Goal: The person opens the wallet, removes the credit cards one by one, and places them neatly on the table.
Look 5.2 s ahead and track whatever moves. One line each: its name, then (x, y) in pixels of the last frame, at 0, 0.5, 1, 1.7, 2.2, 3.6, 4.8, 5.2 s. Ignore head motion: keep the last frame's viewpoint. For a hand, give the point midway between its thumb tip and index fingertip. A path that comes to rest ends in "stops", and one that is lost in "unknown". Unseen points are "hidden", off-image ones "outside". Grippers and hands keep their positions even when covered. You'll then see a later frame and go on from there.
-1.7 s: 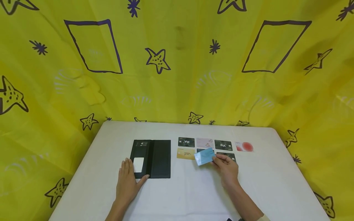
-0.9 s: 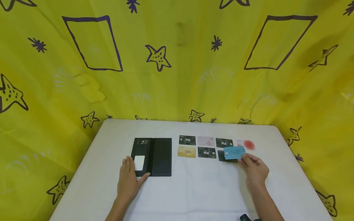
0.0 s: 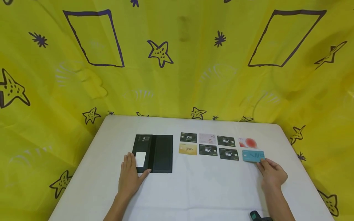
right hand: (265, 159) (263, 160) (263, 161) (264, 160) (263, 158) (213, 150) (172, 144) (163, 141)

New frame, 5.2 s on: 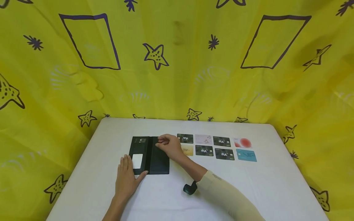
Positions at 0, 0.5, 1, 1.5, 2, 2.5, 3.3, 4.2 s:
right hand: (159, 142) (152, 142) (147, 143) (147, 144) (146, 144) (147, 143) (148, 137) (148, 134)

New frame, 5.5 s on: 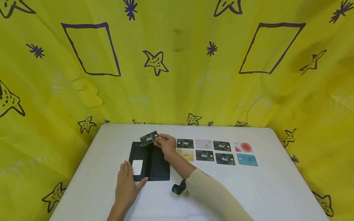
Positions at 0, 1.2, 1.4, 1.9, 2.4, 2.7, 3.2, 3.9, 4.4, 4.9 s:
black VIP card: (149, 139) (169, 157) (175, 161) (185, 167) (186, 171) (186, 172) (185, 171) stops
right hand: (159, 137) (180, 160) (186, 164) (196, 170) (197, 173) (197, 177) (195, 178) (194, 178) (194, 178) (193, 173)

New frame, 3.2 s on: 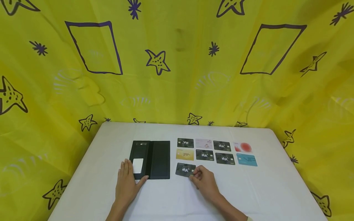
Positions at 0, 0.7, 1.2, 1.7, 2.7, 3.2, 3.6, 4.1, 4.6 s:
right hand: (195, 177) (194, 177) (194, 177) (193, 172) (173, 160) (163, 153) (155, 152) (150, 149) (149, 146)

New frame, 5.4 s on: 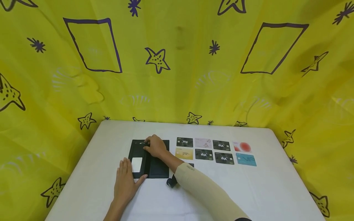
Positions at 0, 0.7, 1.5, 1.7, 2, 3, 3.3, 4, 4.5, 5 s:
black VIP card: (140, 144) (140, 144) (140, 144) (140, 143) (140, 143) (140, 141) (141, 139) (147, 130) (149, 130) (156, 135)
right hand: (146, 146) (146, 146) (147, 145) (147, 145) (146, 146) (146, 139) (147, 137) (156, 127) (158, 128) (166, 133)

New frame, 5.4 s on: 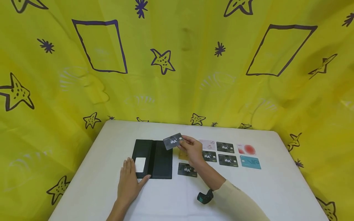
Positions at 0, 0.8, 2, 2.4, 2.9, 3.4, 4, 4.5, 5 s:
black VIP card: (173, 141) (200, 154) (212, 173) stops
right hand: (183, 139) (210, 156) (224, 176) (222, 176) (223, 176) (217, 178) (212, 180) (217, 174) (227, 172)

